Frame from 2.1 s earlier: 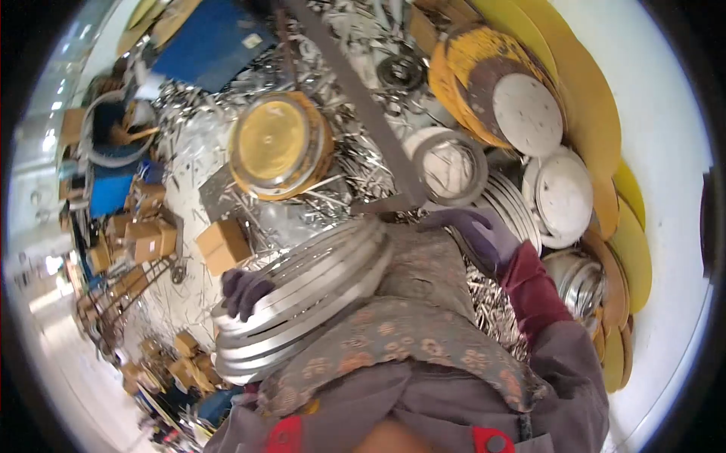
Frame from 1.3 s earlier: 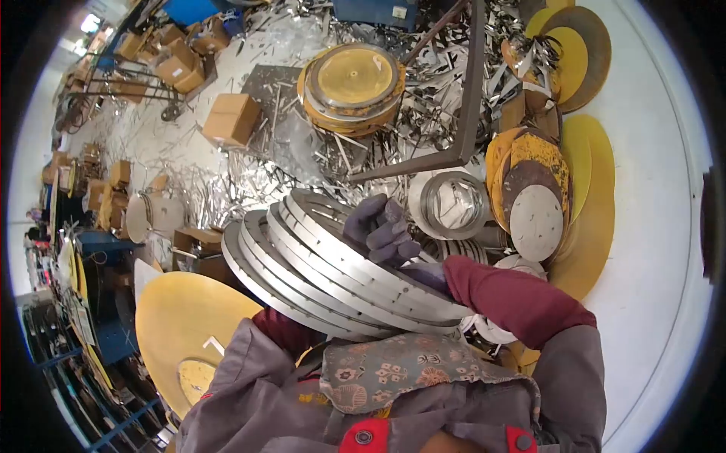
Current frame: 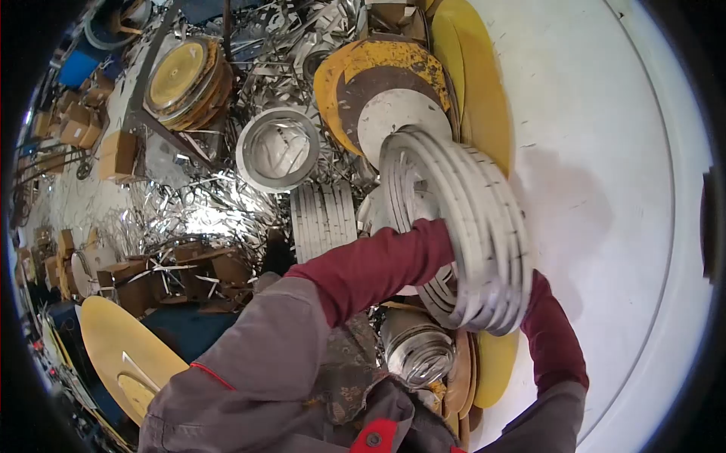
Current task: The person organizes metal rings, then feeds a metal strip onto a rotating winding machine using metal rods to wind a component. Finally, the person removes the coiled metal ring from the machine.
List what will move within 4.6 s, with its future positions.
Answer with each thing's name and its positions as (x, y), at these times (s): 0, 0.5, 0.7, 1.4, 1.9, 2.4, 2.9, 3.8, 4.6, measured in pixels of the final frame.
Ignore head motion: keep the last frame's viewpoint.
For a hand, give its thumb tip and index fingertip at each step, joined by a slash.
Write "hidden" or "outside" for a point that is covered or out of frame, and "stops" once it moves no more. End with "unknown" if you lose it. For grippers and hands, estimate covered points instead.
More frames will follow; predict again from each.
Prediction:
bunch of silver metal rings: (459, 232) (480, 213) (467, 202) (380, 169) stops
dark rectangular metal frame: (145, 82) (145, 82) (145, 82) (123, 27) (136, 2) outside outside outside outside
bent thin scrap metal strips: hidden hidden hidden hidden hidden hidden hidden (274, 75) (280, 46)
left hand: (462, 201)/(477, 199) (500, 181)/(511, 182) (500, 178)/(505, 179) (176, 132)/(169, 111) (186, 94)/(183, 79) (148, 189)/(149, 173) (152, 147)/(161, 137) (128, 196)/(130, 195) (145, 179)/(146, 180)
right hand: (527, 253)/(510, 255) (578, 241)/(575, 234) (509, 236)/(530, 204) (144, 72)/(154, 65) (174, 26)/(180, 28) outside outside (276, 75)/(285, 70) (286, 49)/(295, 48)

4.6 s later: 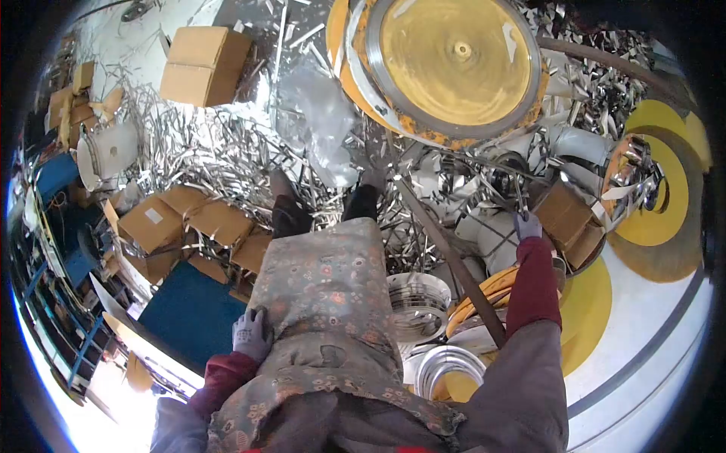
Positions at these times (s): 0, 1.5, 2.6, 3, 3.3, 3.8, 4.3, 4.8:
bent thin scrap metal strips: (513, 187) (519, 201) outside (68, 383) (92, 296) (195, 242) (259, 225) hidden
left hand: (271, 330)/(263, 311) (427, 297)/(433, 292) (211, 384)/(223, 366) (146, 406)/(117, 376) (186, 374)/(173, 354) (326, 384)/(325, 382) (390, 371)/(394, 367) (377, 362)/(381, 357)
right hand: (513, 215)/(518, 215) (536, 230)/(545, 234) outside unknown

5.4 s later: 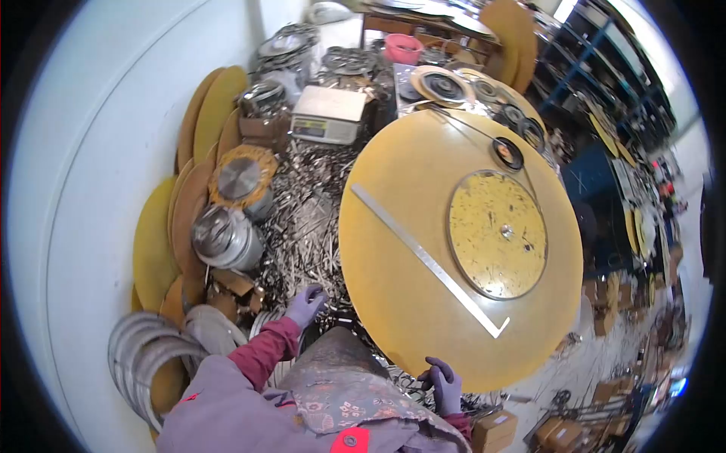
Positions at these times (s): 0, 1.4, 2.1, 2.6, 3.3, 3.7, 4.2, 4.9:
flat L-shaped metal bar: (429, 260) (430, 282) (438, 325) hidden hidden hidden (523, 110) (525, 162)
metal rod with orange roller: (467, 126) (467, 126) (469, 124) (464, 132) (440, 149) stops
small black strip coil: (507, 153) (507, 153) (507, 153) (498, 146) (485, 152) stops
left hand: (323, 297)/(319, 291) (365, 111)/(377, 105) (456, 114)/(462, 116) (437, 121)/(450, 123) (384, 103)/(384, 110) (390, 115)/(398, 121) (404, 65)/(403, 60) (476, 98)/(483, 95)
right hand: (436, 366)/(430, 361) (389, 214)/(393, 225) (359, 275)/(365, 290) (377, 246)/(369, 256) (414, 203)/(411, 208) (453, 68)/(455, 71) (457, 83)/(456, 82) (560, 123)/(558, 130)

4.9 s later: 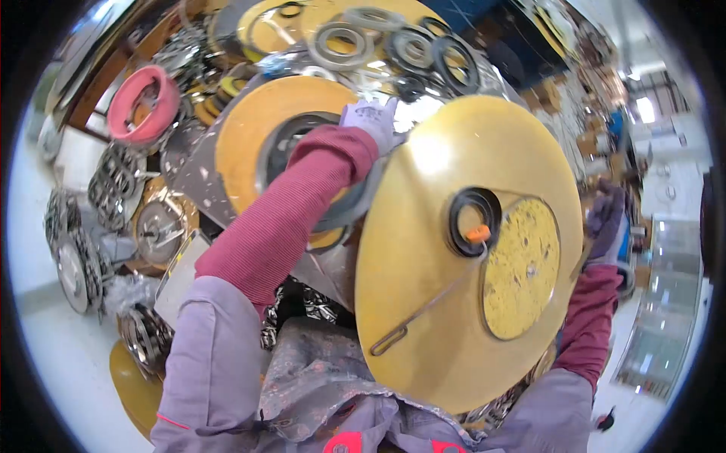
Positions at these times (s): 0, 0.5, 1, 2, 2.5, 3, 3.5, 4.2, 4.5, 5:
flat L-shaped metal bar: (510, 181) (522, 197) (537, 220) (548, 347) (526, 381) (516, 385) (488, 401) (539, 289) (579, 306) (534, 334)
metal rod with orange roller: (433, 299) (433, 299) (433, 299) (428, 265) (453, 227) (462, 202) (426, 237) (402, 300) (409, 342) (417, 288)
small black strip coil: (474, 222) (474, 222) (474, 222) (473, 223) (479, 197) (497, 179) (474, 211) (446, 255) (455, 301) (462, 252)
nested grey metal strip coils: (318, 170) (318, 170) (321, 150) (343, 177) stops
left hand: (391, 128)/(387, 99) (425, 222)/(441, 195) (324, 216)/(331, 196) (397, 325)/(403, 301) (428, 267)/(436, 250) (441, 234)/(442, 221) (389, 278)/(396, 261) (359, 351)/(368, 333) (368, 383)/(379, 367) (375, 340)/(380, 320)
right hand: (611, 193)/(600, 186) (540, 306)/(540, 302) (550, 319)/(554, 312) (514, 405)/(518, 404) (488, 428)/(493, 426) (474, 439)/(478, 436) outside (516, 367)/(524, 361) (531, 372)/(537, 364) (494, 376)/(503, 371)

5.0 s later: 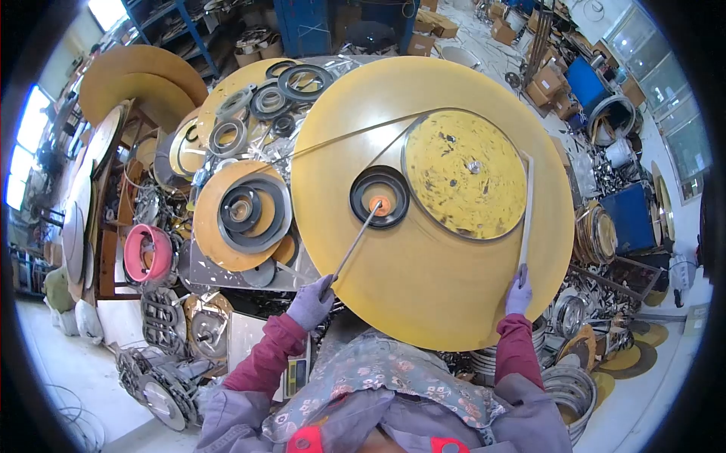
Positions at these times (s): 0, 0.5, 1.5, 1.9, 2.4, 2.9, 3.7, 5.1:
flat L-shaped metal bar: (528, 213) (457, 141) (443, 149) (385, 180) (344, 238) (308, 259) (462, 145) (454, 147)
metal rod with orange roller: (354, 243) (353, 252) (358, 271) (360, 272) (358, 279) (364, 279) (364, 271) (367, 281)
small black strip coil: (380, 197) (378, 201) (378, 216) (381, 218) (377, 222) (380, 227) (386, 219) (392, 228)
left hand: (333, 295)/(333, 280) (335, 301)/(332, 285) (340, 315)/(341, 304) (342, 317)/(342, 305) (344, 322)/(341, 309) (343, 322)/(341, 311) (341, 316)/(341, 307) (344, 322)/(344, 312)
right hand: (520, 277)/(527, 266) (477, 203)/(482, 191) (471, 212)/(474, 200) (459, 252)/(458, 231) (455, 300)/(441, 277) (403, 308)/(391, 286) (482, 206)/(484, 194) (480, 206)/(483, 195)

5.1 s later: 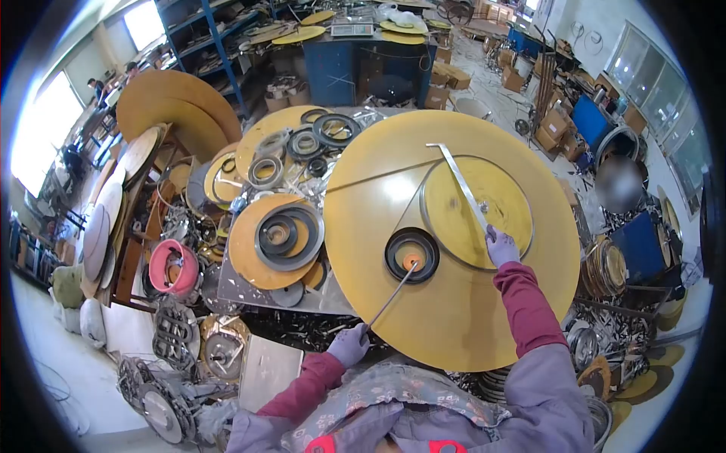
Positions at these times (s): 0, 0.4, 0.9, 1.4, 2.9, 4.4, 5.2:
metal rod with orange roller: (389, 300) (391, 303) (396, 307) (402, 307) (386, 294) (396, 305) (403, 311)
small black strip coil: (412, 255) (415, 259) (418, 262) (422, 264) (407, 250) (415, 262) (424, 268)

